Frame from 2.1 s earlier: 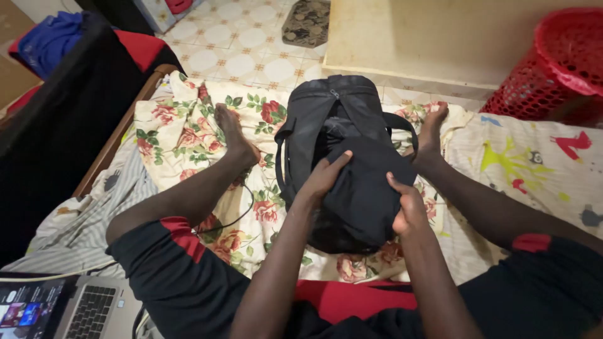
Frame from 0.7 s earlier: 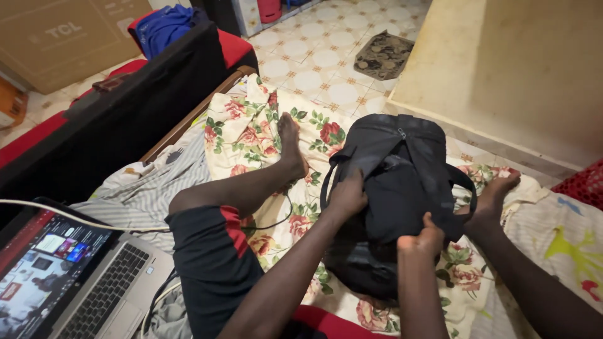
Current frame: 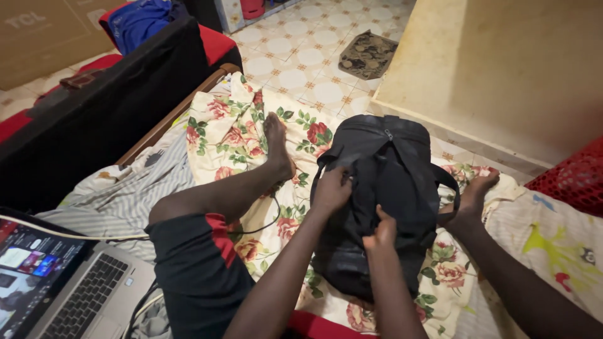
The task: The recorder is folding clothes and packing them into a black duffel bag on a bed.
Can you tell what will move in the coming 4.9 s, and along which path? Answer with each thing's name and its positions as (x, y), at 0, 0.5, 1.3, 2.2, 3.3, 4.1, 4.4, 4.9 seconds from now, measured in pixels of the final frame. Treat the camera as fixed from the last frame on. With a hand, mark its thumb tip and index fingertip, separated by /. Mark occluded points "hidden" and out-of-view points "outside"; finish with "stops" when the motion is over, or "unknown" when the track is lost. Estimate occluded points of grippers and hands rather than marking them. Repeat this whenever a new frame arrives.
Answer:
black folded garment: (394, 196) (392, 197) (392, 188) (393, 184) (391, 178) (394, 184) (386, 187) (387, 182)
right hand: (379, 205)/(372, 201) (359, 199)/(356, 194) (374, 207)/(373, 211) (362, 210)/(362, 203) (368, 196)/(374, 182) (356, 189)/(369, 161) (372, 192)/(386, 167) (369, 194)/(389, 167)

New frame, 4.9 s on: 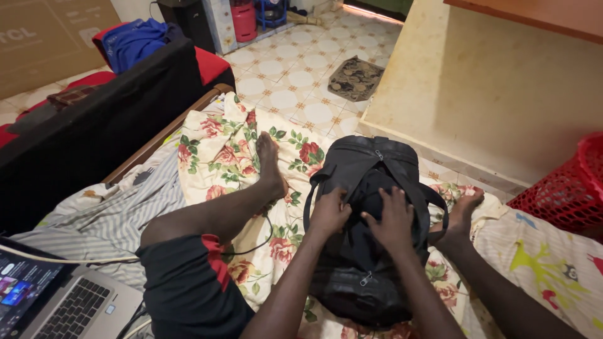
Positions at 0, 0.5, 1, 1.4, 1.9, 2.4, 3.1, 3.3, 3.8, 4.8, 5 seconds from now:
left hand: (348, 206)/(344, 192) (348, 207)/(347, 195) (348, 207)/(345, 194) (348, 208)/(346, 194) (349, 208)/(345, 194) (349, 209)/(345, 195) (369, 203)/(360, 188) (464, 248)/(460, 223) outside outside outside
right hand: (363, 215)/(382, 189) (347, 205)/(355, 185) (373, 221)/(389, 204) (374, 216)/(400, 189) (353, 212)/(374, 184) (349, 212)/(367, 182) (368, 205)/(381, 182) (465, 252)/(480, 228) outside outside outside

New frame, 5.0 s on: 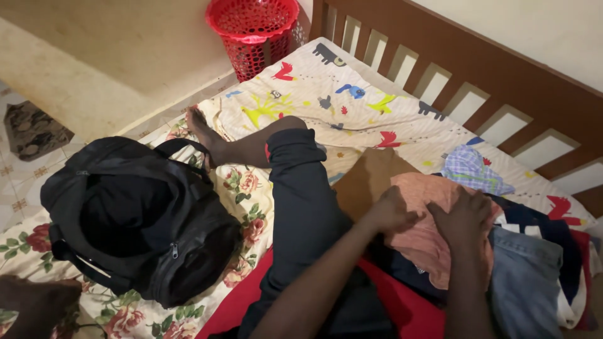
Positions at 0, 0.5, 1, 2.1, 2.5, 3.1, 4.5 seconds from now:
peach folded garment: (433, 228) (440, 234) (442, 244) (399, 198) (179, 179) (63, 205) (110, 223)
left hand: (421, 219)/(401, 214) (427, 216)/(409, 209) (432, 231)/(415, 194) (357, 151)/(363, 133) (136, 143)/(132, 128) (13, 209)/(9, 201) (100, 233)/(57, 239)
right hand: (427, 206)/(461, 188) (434, 209)/(460, 188) (462, 217)/(473, 204) (474, 150)/(414, 154) (215, 123)/(196, 129) (97, 189)/(96, 175) (107, 234)/(121, 181)

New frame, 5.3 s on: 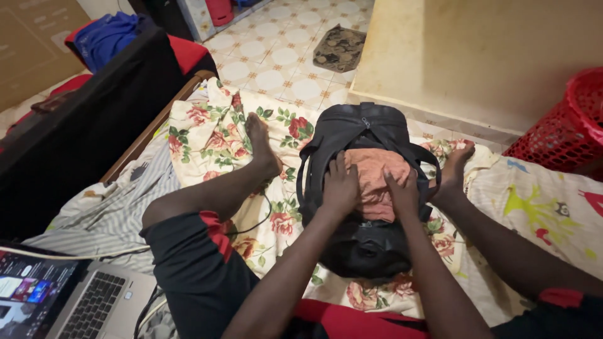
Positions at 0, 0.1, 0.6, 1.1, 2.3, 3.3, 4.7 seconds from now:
left hand: (358, 184)/(353, 165) (360, 188)/(353, 165) (355, 186)/(354, 164) (379, 191)/(383, 170) (376, 238)/(369, 232) (356, 197)/(349, 195) (327, 171)/(322, 168)
right hand: (387, 173)/(407, 165) (381, 181)/(402, 170) (383, 180)/(402, 164) (383, 185)/(404, 163) (382, 206)/(380, 205) (367, 209)/(372, 217) (338, 195)/(332, 182)

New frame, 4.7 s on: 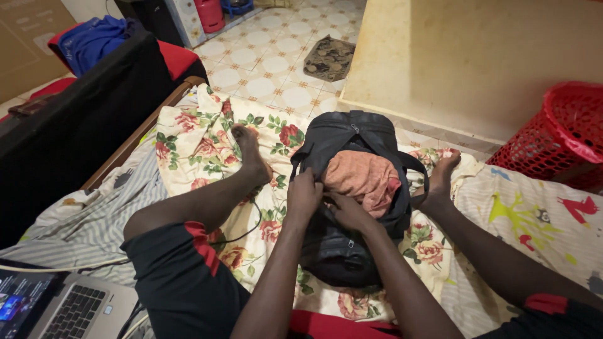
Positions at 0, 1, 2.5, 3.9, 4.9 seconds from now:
left hand: (317, 183)/(312, 179) (330, 173)/(324, 178) (389, 197)/(393, 174) (358, 210)/(357, 172) (336, 169)/(326, 166)
right hand: (328, 207)/(322, 194) (349, 182)/(354, 162) (403, 178)/(409, 175) (358, 230)/(363, 226) (337, 205)/(340, 165)

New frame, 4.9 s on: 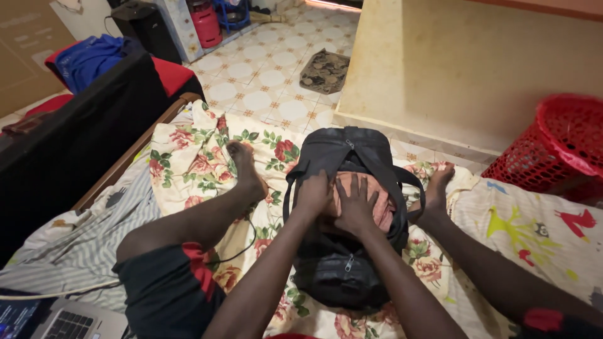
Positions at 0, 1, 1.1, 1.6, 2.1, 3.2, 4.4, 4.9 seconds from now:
peach folded garment: (360, 200) (357, 199) (357, 199) (364, 197) (364, 196) (366, 195) (348, 188) (361, 192)
left hand: (333, 183)/(323, 180) (334, 191)/(327, 176) (333, 189)/(328, 177) (328, 186)/(321, 182) (331, 188)/(323, 185) (336, 192)/(326, 192) (358, 218)/(354, 204) (341, 198)/(339, 188)
right hand: (335, 220)/(337, 179) (345, 225)/(361, 182) (344, 225)/(360, 182) (323, 217)/(328, 179) (333, 224)/(341, 181) (335, 208)/(339, 176) (354, 208)/(358, 183) (333, 204)/(339, 181)

